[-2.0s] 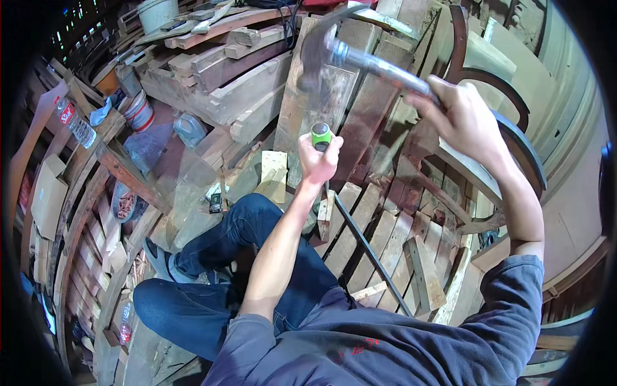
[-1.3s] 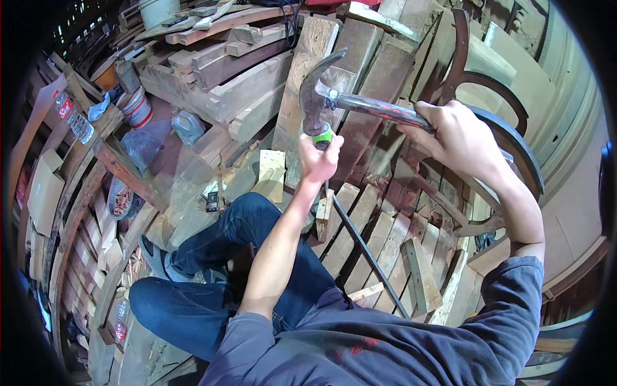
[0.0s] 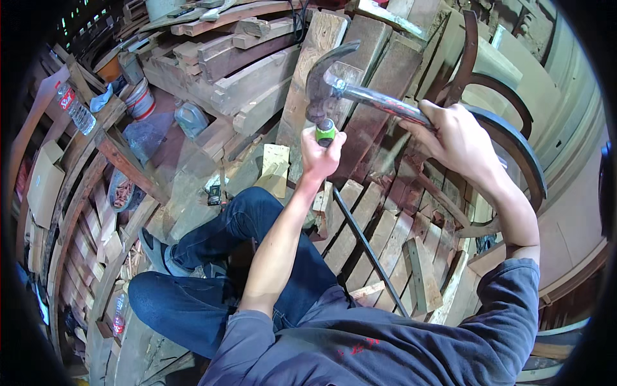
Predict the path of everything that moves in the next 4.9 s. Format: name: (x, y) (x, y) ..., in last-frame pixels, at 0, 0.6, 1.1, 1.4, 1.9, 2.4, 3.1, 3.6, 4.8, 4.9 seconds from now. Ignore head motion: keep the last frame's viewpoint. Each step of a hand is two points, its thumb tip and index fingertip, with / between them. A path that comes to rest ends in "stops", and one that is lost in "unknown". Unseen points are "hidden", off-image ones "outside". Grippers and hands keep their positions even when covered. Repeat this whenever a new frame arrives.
metal claw hammer: (366, 96) (371, 100) (348, 162) (334, 173) (335, 178) (345, 188) (339, 193) (344, 193) stops
green-handled chisel: (325, 140) (318, 139) (294, 142) (295, 146) (293, 158) (288, 170) (272, 172) (298, 178) (320, 207) (326, 199)
short wooden block: (321, 207) (321, 207) (321, 207) (323, 199) (328, 203) (336, 207) (330, 207) (333, 208) (338, 211) (339, 211)
left hand: (341, 131)/(337, 140) (336, 133)/(331, 141) (310, 129)/(304, 139) (311, 132)/(305, 142) (298, 141)/(292, 147) (270, 146)/(272, 160) (260, 146)/(259, 154) (311, 165)/(307, 175) (328, 197)/(328, 186) (328, 207)/(334, 187)
right hand: (412, 124)/(428, 119) (399, 136)/(415, 138) (348, 178)/(352, 192) (333, 182)/(340, 199) (340, 188)/(333, 200) (346, 196)/(344, 206) (342, 202)/(343, 211) (346, 203)/(345, 211) stops

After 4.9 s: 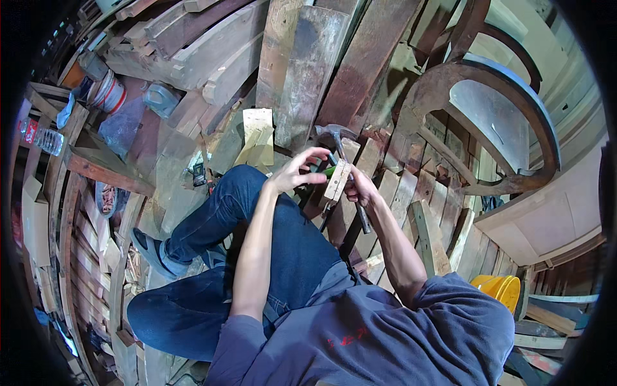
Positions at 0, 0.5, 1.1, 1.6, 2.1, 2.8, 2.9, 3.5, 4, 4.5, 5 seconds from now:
metal claw hammer: (342, 157) (342, 153) (367, 154) (382, 173) (386, 177) (375, 189) (366, 188) (357, 184) (356, 181) (355, 179) (360, 174)
short wooden block: (335, 188) (335, 184) (304, 170) (331, 199) (335, 205) (335, 211) (333, 212) (335, 211) (337, 212) stops
left hand: (321, 180)/(326, 153) (331, 203)/(334, 156) (297, 137)/(288, 134) (320, 159)/(318, 168) (328, 168)/(315, 176) (329, 174)/(325, 182) (328, 175)/(325, 183) (329, 173)/(324, 182) (329, 174)/(323, 182) (331, 185)/(326, 182) (340, 204)/(317, 178)
right hand: (345, 165)/(345, 177) (346, 162)/(345, 175) (374, 170)/(383, 186) (394, 187)/(409, 198) (392, 194)/(406, 204) (375, 207)/(390, 217) (368, 208)/(384, 218) (357, 200)/(375, 213) (364, 194)/(378, 207) (366, 192)/(381, 205) (367, 185)/(380, 199)

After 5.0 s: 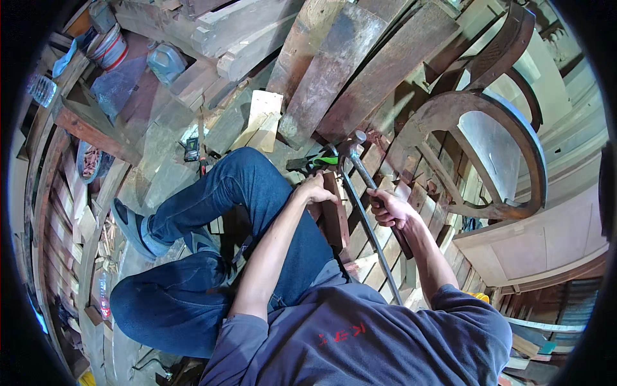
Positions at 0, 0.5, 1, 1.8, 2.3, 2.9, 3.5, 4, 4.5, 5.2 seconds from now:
metal claw hammer: (366, 179) (365, 181) (364, 182) (381, 178) (400, 173) (398, 197) (400, 194) (393, 191) (392, 190) (385, 198)
short wooden block: (334, 212) (333, 211) (332, 213) (337, 207) (346, 193) (347, 193) (344, 196) (340, 200) stops
left hand: (335, 203)/(315, 173) (336, 204)/(316, 172) (334, 203)/(318, 175) (336, 202)/(329, 179) (347, 194)/(348, 178) (345, 205)/(350, 177) (335, 201)/(342, 177) (334, 208)/(342, 185) (335, 207)/(343, 183) (337, 204)/(336, 185)
right hand: (371, 189)/(382, 205) (368, 191)/(379, 206) (367, 190)/(375, 207) (384, 189)/(392, 206) (399, 189)/(409, 206) (404, 211)/(413, 225) (408, 205)/(416, 215) (403, 201)/(410, 211) (401, 200)/(410, 209) (390, 210)/(397, 219)

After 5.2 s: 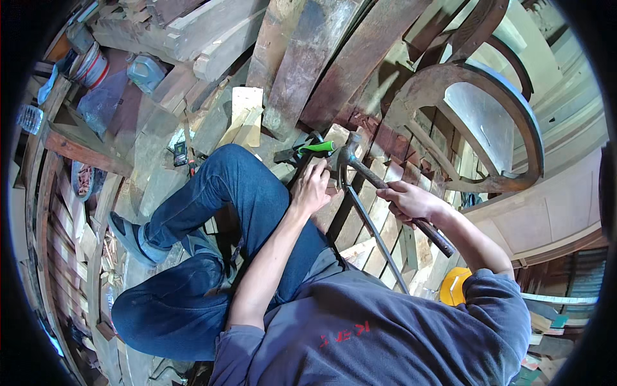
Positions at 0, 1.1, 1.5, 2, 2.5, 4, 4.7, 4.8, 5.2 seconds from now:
metal claw hammer: (374, 179) (362, 185) (355, 185) (366, 181) (340, 161) (328, 165) (305, 157) (306, 158) (298, 159)
short wooden block: (330, 188) (327, 203) (332, 206) hidden hidden (333, 194) (334, 189) stops
left hand: (328, 191)/(325, 172) (323, 209)/(313, 184) (313, 200)/(311, 181) (393, 192)/(401, 149) (358, 159)/(351, 159) (356, 152)/(343, 173) (314, 135)/(311, 156) (313, 135)/(311, 157) (298, 128)/(299, 149)
right hand: (380, 192)/(388, 201) (384, 201)/(369, 189) (379, 188)/(365, 194) (373, 191)/(360, 181) (342, 192)/(336, 160) (327, 137)/(336, 141) (336, 138)/(346, 142) stops

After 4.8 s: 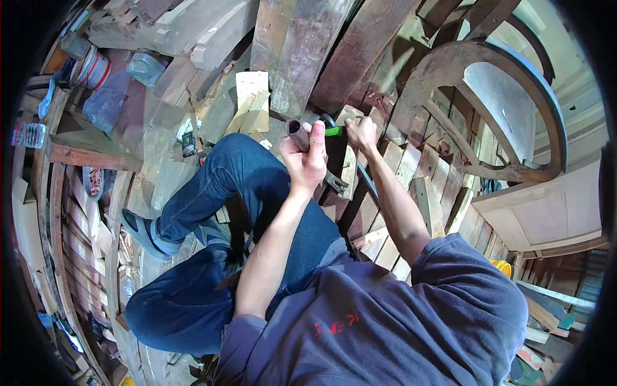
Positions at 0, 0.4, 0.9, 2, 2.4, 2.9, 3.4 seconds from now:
metal claw hammer: (308, 150) (301, 150) (335, 162) (320, 178) (304, 172) (312, 176) (297, 178)
short wooden block: (347, 174) (346, 172) (369, 147) (364, 168) (351, 170) (368, 179) (370, 171)
left hand: (315, 124)/(314, 147) (298, 117)/(302, 139) (362, 175)/(344, 186) (341, 173)/(333, 184) (323, 153)/(313, 173) (338, 164)/(328, 181) (304, 148)/(297, 177)
right hand: (347, 120)/(358, 124) (344, 121)/(353, 125) (382, 117)/(389, 114) (374, 127)/(371, 126) (374, 123)/(379, 131) (400, 127)/(399, 133) (417, 133)/(407, 140)

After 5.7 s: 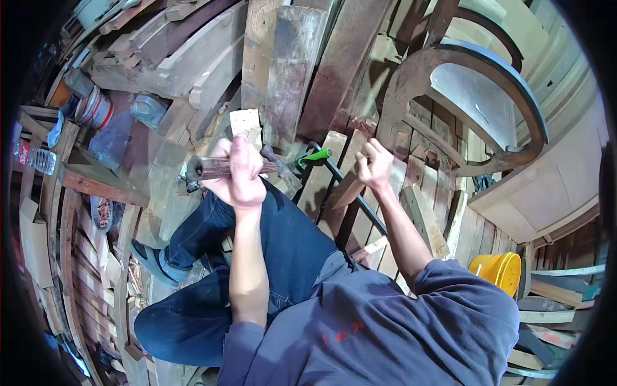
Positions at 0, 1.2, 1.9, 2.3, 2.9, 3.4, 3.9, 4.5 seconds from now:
metal claw hammer: (251, 167) (237, 177) (231, 179) (244, 165) (247, 135) (351, 209) (373, 214) (374, 209)
short wooden block: (347, 189) (336, 164) (339, 193) (326, 197) (321, 189) (317, 183) stops
left hand: (233, 138)/(238, 165) (229, 159)/(230, 180) (216, 165)/(218, 184) (208, 145)/(213, 166) (222, 116)/(216, 137) (388, 255)/(389, 243) (373, 210)/(384, 198) (321, 155)/(317, 143)
right hand: (360, 154)/(368, 156) (348, 137)/(345, 151) (373, 161)/(369, 165) (345, 206)/(346, 182) (324, 203)/(322, 176) (343, 194)/(336, 216) (367, 206)/(359, 199) (370, 211)/(364, 209)

